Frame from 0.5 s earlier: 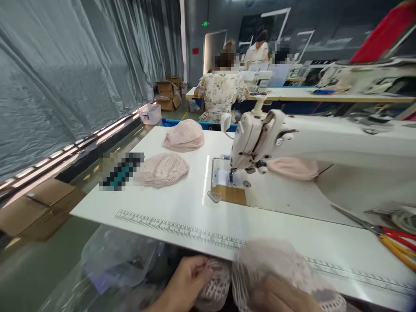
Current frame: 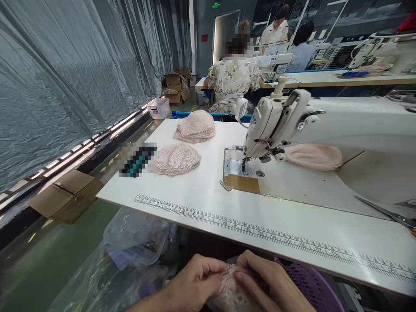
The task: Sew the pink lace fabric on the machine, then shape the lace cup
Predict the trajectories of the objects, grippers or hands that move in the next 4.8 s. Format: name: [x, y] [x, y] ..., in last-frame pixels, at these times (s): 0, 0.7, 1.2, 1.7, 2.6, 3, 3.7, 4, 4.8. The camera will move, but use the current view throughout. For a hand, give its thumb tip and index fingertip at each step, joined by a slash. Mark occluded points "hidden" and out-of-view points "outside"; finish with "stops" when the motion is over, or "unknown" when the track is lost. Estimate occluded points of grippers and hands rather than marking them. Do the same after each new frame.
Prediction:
pink lace cup with sheer mesh edge: [229, 293] [231, 288] [228, 290] [227, 289] [216, 288] [225, 292] [211, 297] [206, 303] [207, 304]
left hand: [239, 278]/[250, 294] [238, 292]/[236, 298] [240, 289]/[238, 295] [222, 283]/[219, 288] [211, 298]/[214, 281] [219, 294]/[224, 290] outside/[215, 303] outside/[212, 299] outside/[216, 304]
right hand: [235, 267]/[239, 283] [232, 269]/[238, 281] [233, 278]/[236, 287] [250, 307]/[246, 302] [231, 299]/[228, 296] [229, 281]/[237, 299] [245, 308]/[234, 287] outside/[216, 291] outside/[200, 266]

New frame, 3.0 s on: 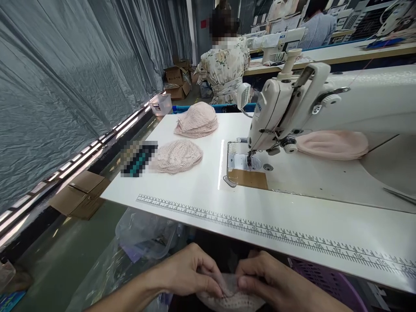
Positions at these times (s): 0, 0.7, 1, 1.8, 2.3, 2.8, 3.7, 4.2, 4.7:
pink lace cup with sheer mesh edge: [231, 295] [216, 300] [212, 306] [211, 308] [211, 300] [220, 308] [212, 300] [223, 297] [226, 295]
left hand: [225, 297]/[231, 293] outside/[222, 305] outside/[218, 302] outside/[223, 307] [206, 311]/[213, 290] [204, 301]/[210, 297] [213, 306]/[215, 293] outside/[219, 295] outside/[223, 296]
right hand: [236, 284]/[245, 303] outside/[241, 291] outside/[222, 293] outside/[204, 267] outside/[221, 295] [227, 308]/outside outside/[230, 309] [236, 309]/outside [236, 304]/[256, 310]

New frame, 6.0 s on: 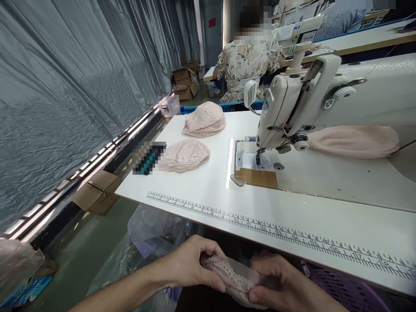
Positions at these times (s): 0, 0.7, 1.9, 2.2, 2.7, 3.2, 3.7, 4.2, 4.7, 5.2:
pink lace cup with sheer mesh edge: [234, 279] [239, 285] [245, 300] [242, 301] [248, 308] [245, 309] [241, 309] [244, 309] [232, 294] [235, 303]
left hand: [230, 305]/[226, 269] [237, 296]/[225, 283] [246, 310]/[242, 296] [239, 311]/[234, 296] outside/[241, 302] outside/[242, 308] outside/[237, 306] [225, 296]/[219, 295] [209, 280]/[203, 290] [206, 291]/[198, 302]
right hand: [245, 296]/[262, 299] [256, 308]/[261, 304] outside outside outside outside outside [292, 311]/outside outside/[255, 294] [271, 303]/outside

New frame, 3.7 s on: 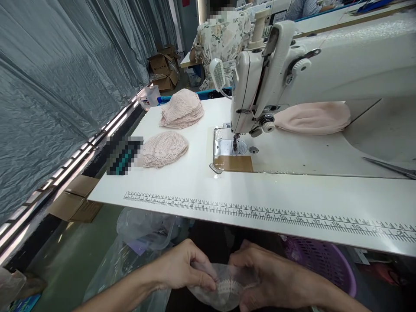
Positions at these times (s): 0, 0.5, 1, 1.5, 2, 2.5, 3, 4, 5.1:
pink lace cup with sheer mesh edge: [222, 288] [223, 288] [213, 277] [216, 285] [216, 289] [212, 286] [217, 282] [224, 274] [230, 280]
left hand: [221, 292]/[219, 285] [205, 282]/[202, 280] [190, 270]/[187, 278] [188, 281]/[183, 291] [210, 295]/[210, 288] [212, 293]/[212, 282] [214, 295]/[216, 280] [221, 286]/[215, 276] [225, 281]/[219, 273]
right hand: outside/[237, 292] [261, 284]/[252, 297] [249, 297]/[234, 272] [246, 278]/[238, 287] [233, 311]/[231, 297] [216, 295]/[234, 298] [223, 284]/[232, 288] [238, 279]/[245, 280] [247, 304]/[240, 287]

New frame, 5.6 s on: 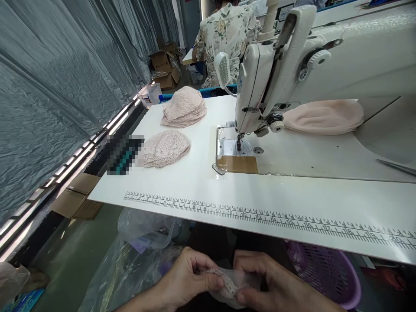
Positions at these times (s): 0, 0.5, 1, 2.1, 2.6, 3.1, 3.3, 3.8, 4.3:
pink lace cup with sheer mesh edge: [230, 286] [230, 290] [232, 288] [233, 289] [235, 289] [236, 290] [233, 295] [235, 299] [232, 302]
left hand: [229, 283]/[224, 284] [229, 282]/[225, 290] [231, 297]/[227, 295] [230, 284]/[227, 285] [236, 287]/[233, 286] [235, 295]/[232, 301] [238, 304]/[235, 303] [241, 295]/[234, 295] [237, 303]/[229, 296]
right hand: [240, 302]/[244, 299] [232, 294]/[248, 301] [243, 308]/[244, 300] [243, 305]/[245, 299] [236, 288]/[244, 296] [235, 298]/[246, 294] [232, 288]/[245, 296] [235, 290]/[244, 296] outside

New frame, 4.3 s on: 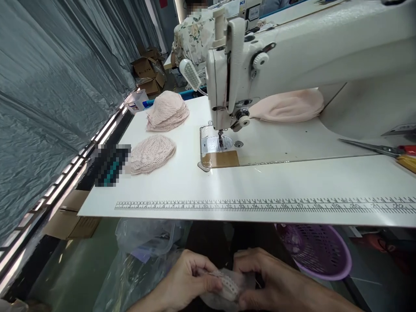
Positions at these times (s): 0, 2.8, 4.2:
pink lace cup with sheer mesh edge: [226, 289] [230, 277] [230, 286]
left hand: [228, 289]/[224, 285] [225, 295]/[222, 289] [219, 295]/[225, 288]
right hand: [240, 311]/[244, 300] [234, 277]/[241, 282] [232, 285]/[252, 275]

